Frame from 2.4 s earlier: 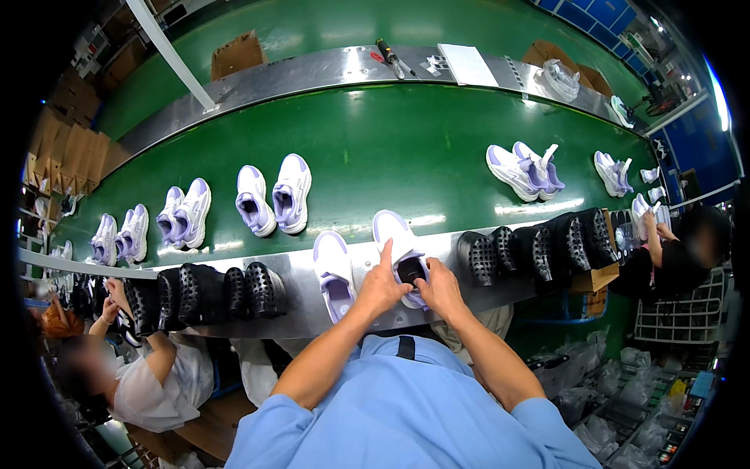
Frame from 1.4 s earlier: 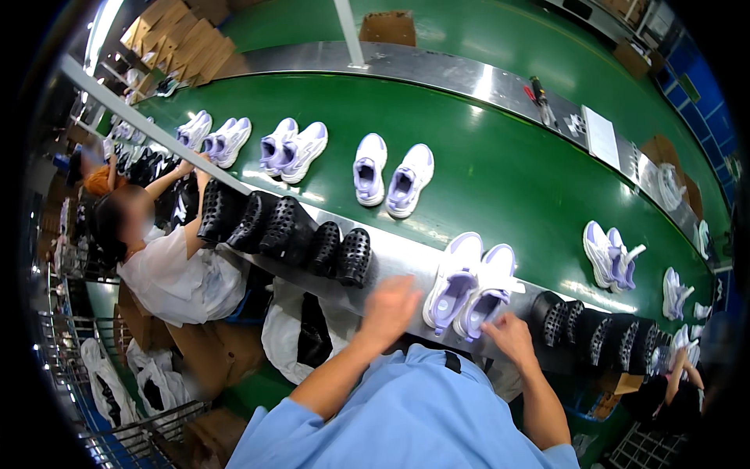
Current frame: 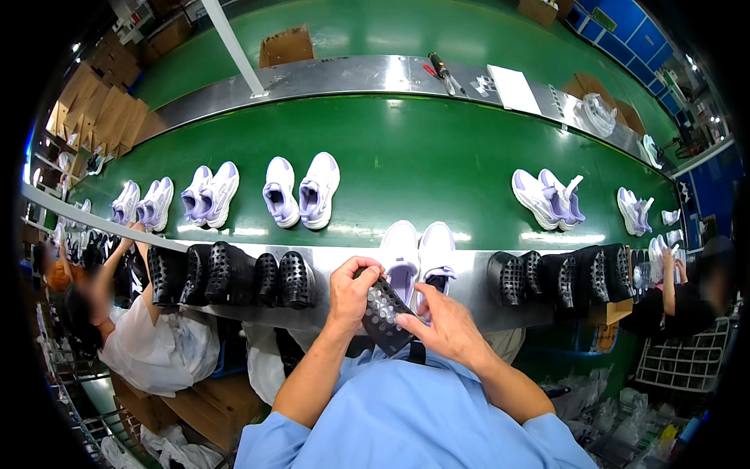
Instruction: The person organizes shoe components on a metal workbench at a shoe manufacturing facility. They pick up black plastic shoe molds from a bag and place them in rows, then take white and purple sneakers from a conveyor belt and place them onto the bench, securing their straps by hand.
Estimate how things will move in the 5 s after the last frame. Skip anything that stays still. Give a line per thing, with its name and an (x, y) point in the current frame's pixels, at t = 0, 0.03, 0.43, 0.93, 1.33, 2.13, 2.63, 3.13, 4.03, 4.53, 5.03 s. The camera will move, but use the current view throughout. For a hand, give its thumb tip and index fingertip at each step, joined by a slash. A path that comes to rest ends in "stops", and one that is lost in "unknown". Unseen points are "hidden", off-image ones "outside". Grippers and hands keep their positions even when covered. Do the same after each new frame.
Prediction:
white and purple sneaker: (400, 256) (400, 256) (407, 251) (395, 273) (388, 275) (389, 275) (391, 266) (389, 262) (394, 255) (388, 275) (373, 298)
black perforated shoe mold: (386, 314) (391, 316) (415, 312) (411, 314) (406, 303) (403, 292) (395, 283) hidden hidden hidden hidden
left hand: (381, 268)/(384, 266) (380, 268)/(382, 267) (395, 267)/(392, 262) (397, 268)/(393, 265) (384, 271)/(391, 263) (395, 294)/(383, 250) (382, 291)/(372, 258) (372, 283)/(368, 268) (392, 300)/(394, 292) (376, 310)/(357, 293) (348, 317)/(343, 282)
right hand: (399, 320)/(415, 297) (403, 324)/(426, 297) (425, 326)/(444, 320) (427, 326)/(440, 318) (426, 321)/(442, 314) (411, 304)/(426, 282) (392, 286)/(411, 278) (392, 287)/(382, 275) (396, 253)/(395, 254) (399, 256)/(395, 258) (399, 310)/(398, 305)

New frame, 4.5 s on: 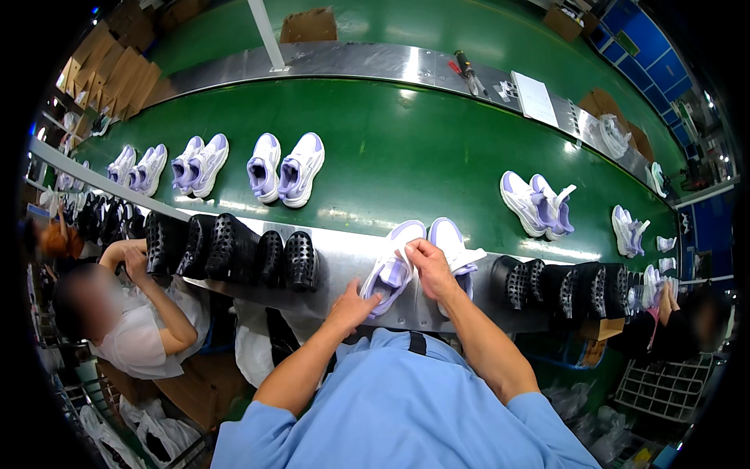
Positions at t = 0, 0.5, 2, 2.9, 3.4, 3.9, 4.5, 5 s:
white and purple sneaker: (393, 266) (379, 288) (380, 263) stops
left hand: (375, 300)/(357, 281) (347, 305)/(345, 269) (362, 296)/(351, 289) (422, 286)/(412, 278) (441, 298)/(429, 296) (423, 279)/(411, 285) (427, 284)/(414, 290) (423, 287)/(412, 293)
right hand: (406, 248)/(401, 250) (403, 303)/(402, 298) (376, 298)/(381, 285) (442, 282)/(451, 264) (437, 296)/(450, 291) (425, 294)/(427, 303) (421, 289)/(425, 298) (444, 284)/(440, 292)

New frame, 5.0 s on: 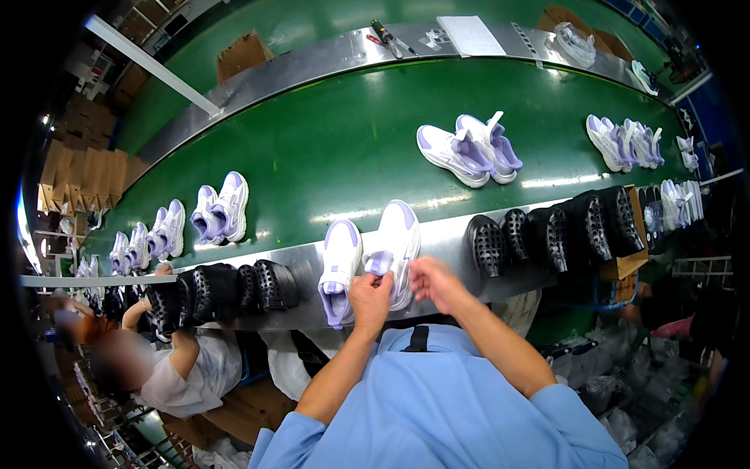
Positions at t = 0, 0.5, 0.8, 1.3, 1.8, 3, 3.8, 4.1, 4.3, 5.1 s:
white and purple sneaker: (339, 271) (339, 271) (339, 271) (339, 271) (339, 271) (303, 180) (287, 188) stops
white and purple sneaker: (395, 251) (387, 258) (386, 257) (392, 254) (385, 253) (324, 181) stops
white and purple sneaker: (454, 156) (454, 156) (454, 156) (454, 156) (454, 156) (439, 158) (368, 260) (359, 253) stops
white and purple sneaker: (489, 148) (489, 148) (489, 148) (489, 148) (489, 148) (472, 147) (408, 241) (410, 254) (428, 254) (426, 255)
left hand: (390, 275)/(383, 284) (385, 280)/(386, 288) (385, 279)/(387, 287) (399, 285)/(395, 289) (392, 282)/(385, 275) (329, 225)/(325, 205) (393, 258)/(380, 218) (412, 249)/(401, 235) (423, 248)/(416, 237) (428, 245)/(413, 246)
right hand: (408, 267)/(408, 277) (397, 256)/(402, 260) (401, 273)/(405, 279) (410, 273)/(414, 275) (408, 278)/(418, 276) (479, 195)/(472, 168) (398, 291)/(402, 277) (479, 281)/(489, 273) (523, 269)/(543, 260) (491, 298)/(503, 296)

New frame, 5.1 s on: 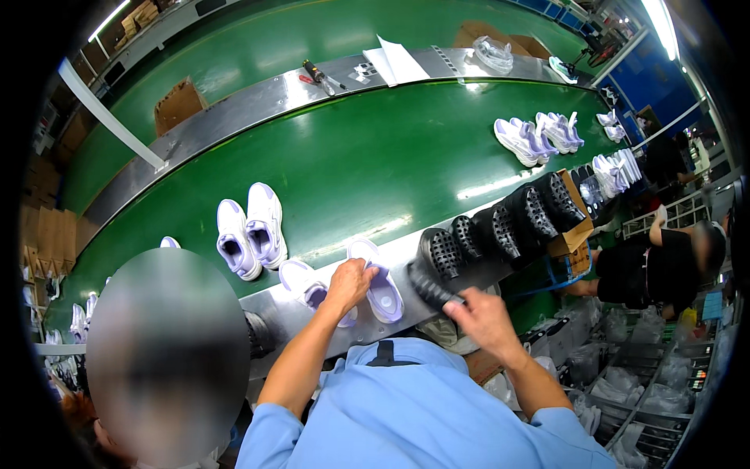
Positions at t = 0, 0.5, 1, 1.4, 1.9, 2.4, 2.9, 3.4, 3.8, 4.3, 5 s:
white and purple sneaker: (308, 288) (308, 288) (308, 288) (308, 288) (308, 288) (308, 288) (308, 288) (308, 288) (321, 280) (312, 291) (312, 306)
white and purple sneaker: (376, 280) (385, 264) (387, 270) (389, 270) (372, 279) (369, 271) stops
black perforated shoe mold: (431, 288) (397, 284) (395, 281) hidden hidden hidden hidden hidden hidden hidden hidden
black perforated shoe mold: hidden hidden hidden hidden (219, 341) (217, 340) (334, 316) (357, 323) (352, 296) (337, 297) (331, 310)
left hand: (376, 271)/(362, 275) (395, 274)/(387, 273) (395, 291)/(367, 258) (386, 314)/(366, 291) (332, 332)/(320, 323) (229, 355)/(216, 357) (313, 323)/(293, 303) (338, 295)/(336, 287) (341, 292)/(341, 283) (338, 308)/(315, 277) (333, 316)/(314, 303)
right hand: (449, 304)/(460, 301) (390, 295)/(403, 291) (401, 289)/(411, 278) (405, 283)/(411, 273) (390, 297)/(401, 283) (368, 324)/(374, 319) (345, 324)/(338, 324) (364, 336)/(383, 324) (356, 303)/(371, 294) (350, 304)/(359, 286) (335, 308)/(330, 276)

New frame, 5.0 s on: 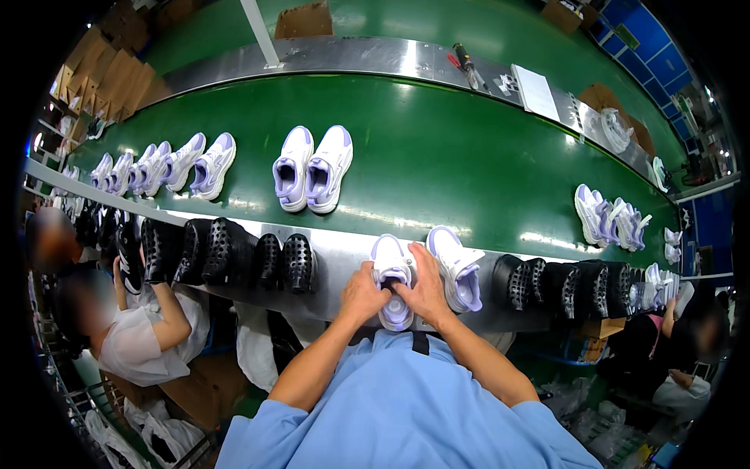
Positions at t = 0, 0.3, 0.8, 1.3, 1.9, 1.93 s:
white and purple sneaker: (393, 274) (398, 269) (400, 275) (398, 281) (388, 297) (387, 297)
left hand: (387, 289)/(373, 267) (383, 285)/(380, 264) (385, 298)/(384, 286) (385, 312)/(388, 307) (362, 318)/(354, 293) (360, 317)/(354, 291)
right hand: (397, 283)/(410, 251) (393, 298)/(384, 274) (411, 266)/(408, 269) (408, 267)/(405, 274) (399, 291)/(401, 293) (400, 295)/(402, 296)

